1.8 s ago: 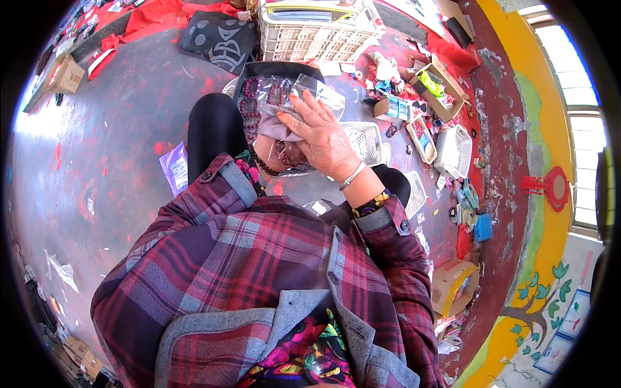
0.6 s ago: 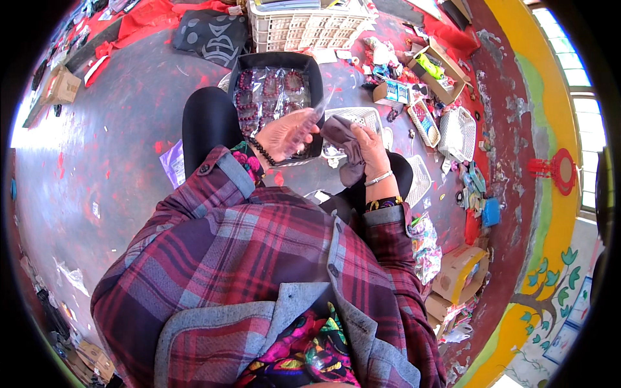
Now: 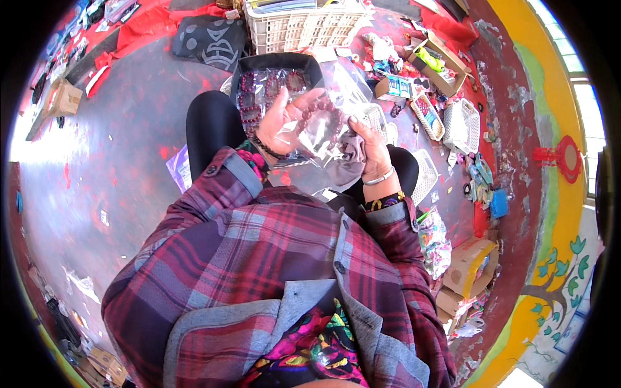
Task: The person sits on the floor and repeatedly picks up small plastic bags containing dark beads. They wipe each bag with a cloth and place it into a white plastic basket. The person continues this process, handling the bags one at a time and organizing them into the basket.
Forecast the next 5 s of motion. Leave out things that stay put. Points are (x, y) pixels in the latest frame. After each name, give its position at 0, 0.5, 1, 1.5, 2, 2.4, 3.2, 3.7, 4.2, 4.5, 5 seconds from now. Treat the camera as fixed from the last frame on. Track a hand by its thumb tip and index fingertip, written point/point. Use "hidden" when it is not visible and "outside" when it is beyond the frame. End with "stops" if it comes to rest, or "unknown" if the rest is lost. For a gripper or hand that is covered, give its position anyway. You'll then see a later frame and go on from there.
mauve wiping cloth: (349, 157) (379, 116) (299, 95) (373, 124) (376, 139) (372, 135) (410, 137) (412, 142) (412, 137) (386, 152) (353, 158)
clear bag with dark bead bracelet: (321, 124) (306, 115) (308, 138) (303, 113) (257, 83) (289, 93) hidden hidden hidden hidden hidden
clear bag with dark bead bracelet: hidden (343, 135) (343, 135) (343, 135) (343, 135) (343, 135) (343, 135) (353, 136) (362, 123) (358, 136) (342, 112)
left hand: (284, 86)/(325, 91) (276, 87)/(312, 85) (292, 97)/(333, 100) (283, 93)/(309, 80) (257, 79)/(261, 75) (283, 92)/(286, 88) (344, 115)/(347, 112) (349, 136)/(348, 135) (355, 108)/(353, 106) (353, 96)/(351, 100) (317, 80)/(348, 86)
right hand: (352, 118)/(344, 118) (394, 105)/(392, 98) (315, 121)/(309, 101) (376, 106)/(373, 105) (386, 120)/(383, 120) (380, 119)/(375, 120) (430, 132)/(423, 127) (431, 136)/(422, 130) (433, 125)/(422, 119) (385, 127)/(373, 128) (360, 113)/(352, 118)

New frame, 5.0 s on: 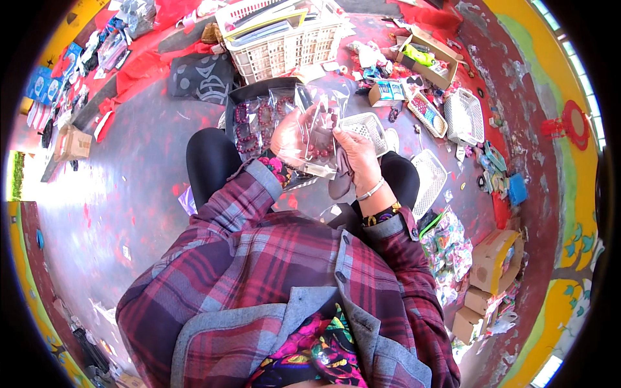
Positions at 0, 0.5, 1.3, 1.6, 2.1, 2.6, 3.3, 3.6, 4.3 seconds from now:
mauve wiping cloth: (341, 175) (321, 106) (361, 91) (371, 153) (355, 89) (359, 140) (333, 135) (359, 132) (361, 144)
clear bag with dark bead bracelet: (321, 131) (311, 131) (321, 143) (318, 144) (339, 96) (299, 115) (314, 132) (304, 116) (289, 131)
left hand: (291, 104)/(324, 104) (282, 99)/(322, 100) (302, 122)/(331, 106) (299, 119)/(326, 105) (297, 116)/(321, 124) (273, 98)/(303, 92) (293, 106)/(326, 104) (269, 95)/(306, 88) (279, 123)/(285, 120)
right hand: (340, 128)/(334, 135) (331, 143)/(321, 125) (372, 98)/(369, 87) (374, 111)/(359, 111) (349, 113)/(340, 106) (357, 122)/(356, 114) (325, 97)/(326, 86) (362, 100)/(363, 104) (367, 124)/(367, 122)

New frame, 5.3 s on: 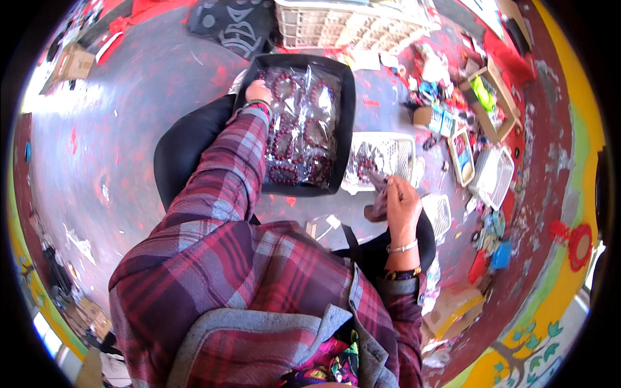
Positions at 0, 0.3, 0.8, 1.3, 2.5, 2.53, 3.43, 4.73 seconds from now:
mauve wiping cloth: (378, 197) (451, 200) (447, 219) (437, 214) (449, 205) (455, 209) (382, 190) (385, 260)
clear bag with dark bead bracelet: (367, 168) (367, 168) (367, 168) (369, 169) (370, 172) (368, 175) (354, 200) (340, 159)
left hand: (260, 88)/(260, 82) (294, 82)/(295, 77) (364, 156)/(369, 145) (368, 159)/(379, 154) (328, 112)/(388, 134) (329, 114)/(385, 133) (342, 170)/(385, 150) (332, 123)/(377, 132)
right hand: (393, 180)/(391, 178) (466, 212)/(462, 198) (468, 226)/(466, 209) (462, 220)/(456, 203) (474, 216)/(474, 197) (481, 224)/(482, 200) (406, 153)/(408, 136) (403, 226)/(409, 212)

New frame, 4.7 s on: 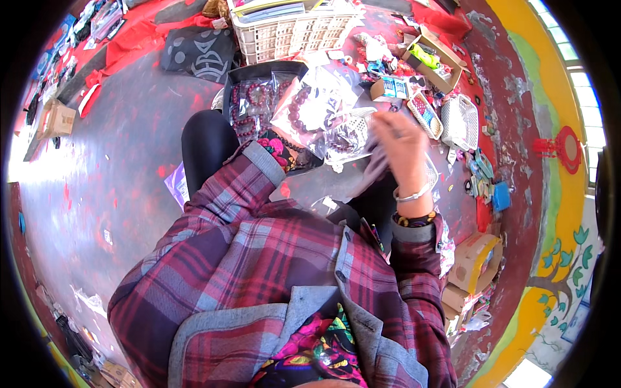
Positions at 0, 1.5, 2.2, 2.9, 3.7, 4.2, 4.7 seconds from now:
mauve wiping cloth: (375, 163) (370, 146) (365, 146) (414, 140) (438, 162) (429, 152) (370, 158)
clear bag with dark bead bracelet: (312, 107) (248, 83) (258, 94) stops
clear bag with dark bead bracelet: hidden hidden (340, 136) (340, 136) (342, 139) (359, 133) (346, 147)
left hand: (299, 79)/(332, 79) (228, 71)/(250, 63) (263, 134)/(249, 112) (303, 119)/(302, 109) (334, 147)/(336, 144) (355, 132)/(348, 128) (341, 138)/(334, 128)
right hand: (374, 125)/(375, 116) (378, 124)/(375, 121) (373, 126)/(368, 124) (436, 134)/(424, 123) (459, 156)/(447, 142) (451, 146)/(440, 137) (375, 133)/(365, 132)

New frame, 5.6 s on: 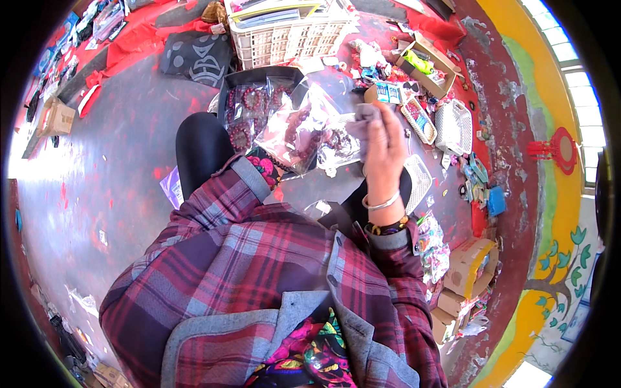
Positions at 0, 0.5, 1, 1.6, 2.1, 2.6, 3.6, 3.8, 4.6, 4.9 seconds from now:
mauve wiping cloth: (363, 124) (313, 107) (368, 131) (351, 163) (364, 151) (295, 147) (366, 155) (364, 154) (354, 150) (354, 150)
clear bag with dark bead bracelet: (306, 131) (301, 142) (297, 125) (323, 118) (300, 115) (317, 116) (300, 150) (288, 152) (254, 109) (282, 123)
left hand: (294, 105)/(318, 106) (300, 111)/(323, 108) (291, 97)/(314, 95) (283, 91)/(305, 90) (275, 90)/(310, 88) (291, 107)/(317, 105) (302, 136)/(308, 133) (288, 142)/(291, 140) (246, 111)/(245, 108) (267, 117)/(263, 114)
right hand: (364, 125)/(365, 111) (312, 123)/(305, 109) (370, 114)/(362, 109) (343, 128)/(332, 124) (374, 119)/(361, 122) (294, 155)/(284, 136) (368, 135)/(365, 132) (368, 135)/(365, 132) (354, 132)/(353, 129) (352, 132)/(350, 129)

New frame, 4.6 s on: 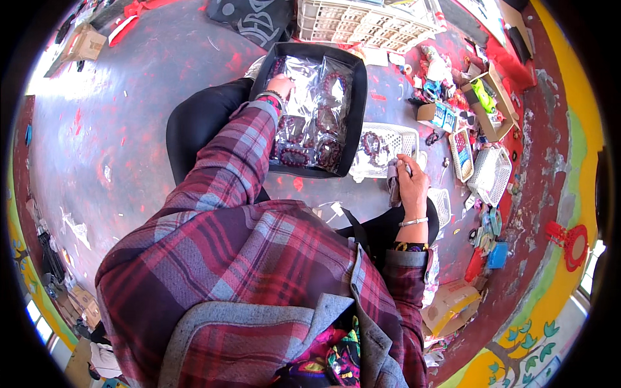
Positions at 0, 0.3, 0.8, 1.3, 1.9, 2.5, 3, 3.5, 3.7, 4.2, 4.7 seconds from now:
mauve wiping cloth: (394, 181) (394, 183) (426, 194) (443, 225) (450, 230) (442, 222) (444, 219) (445, 199) (439, 199) (395, 139) (384, 184)
clear bag with dark bead bracelet: (303, 85) (328, 112) (336, 96) hidden hidden hidden hidden hidden hidden hidden hidden
clear bag with dark bead bracelet: (373, 145) (373, 145) (373, 145) (373, 145) (373, 145) (376, 155) (389, 158) (376, 153) (359, 162) (354, 182) (361, 158)
left hand: (293, 85)/(294, 82) (314, 100)/(310, 94) (337, 109)/(339, 106) (364, 163)/(369, 155) (364, 150)/(369, 147) (362, 158)/(372, 154) (379, 152)/(378, 151) (371, 113)/(394, 128) (359, 120)/(389, 138) (353, 128)/(380, 143) (334, 104)/(380, 123)
right hand: (402, 164)/(401, 159) (399, 163)/(398, 158) (446, 181)/(438, 169) (467, 219)/(457, 202) (472, 225)/(462, 209) (462, 213)/(453, 200) (466, 213)/(457, 198) (467, 203)/(460, 183) (439, 198)/(454, 178) (389, 137)/(402, 117) (381, 177)/(390, 158)

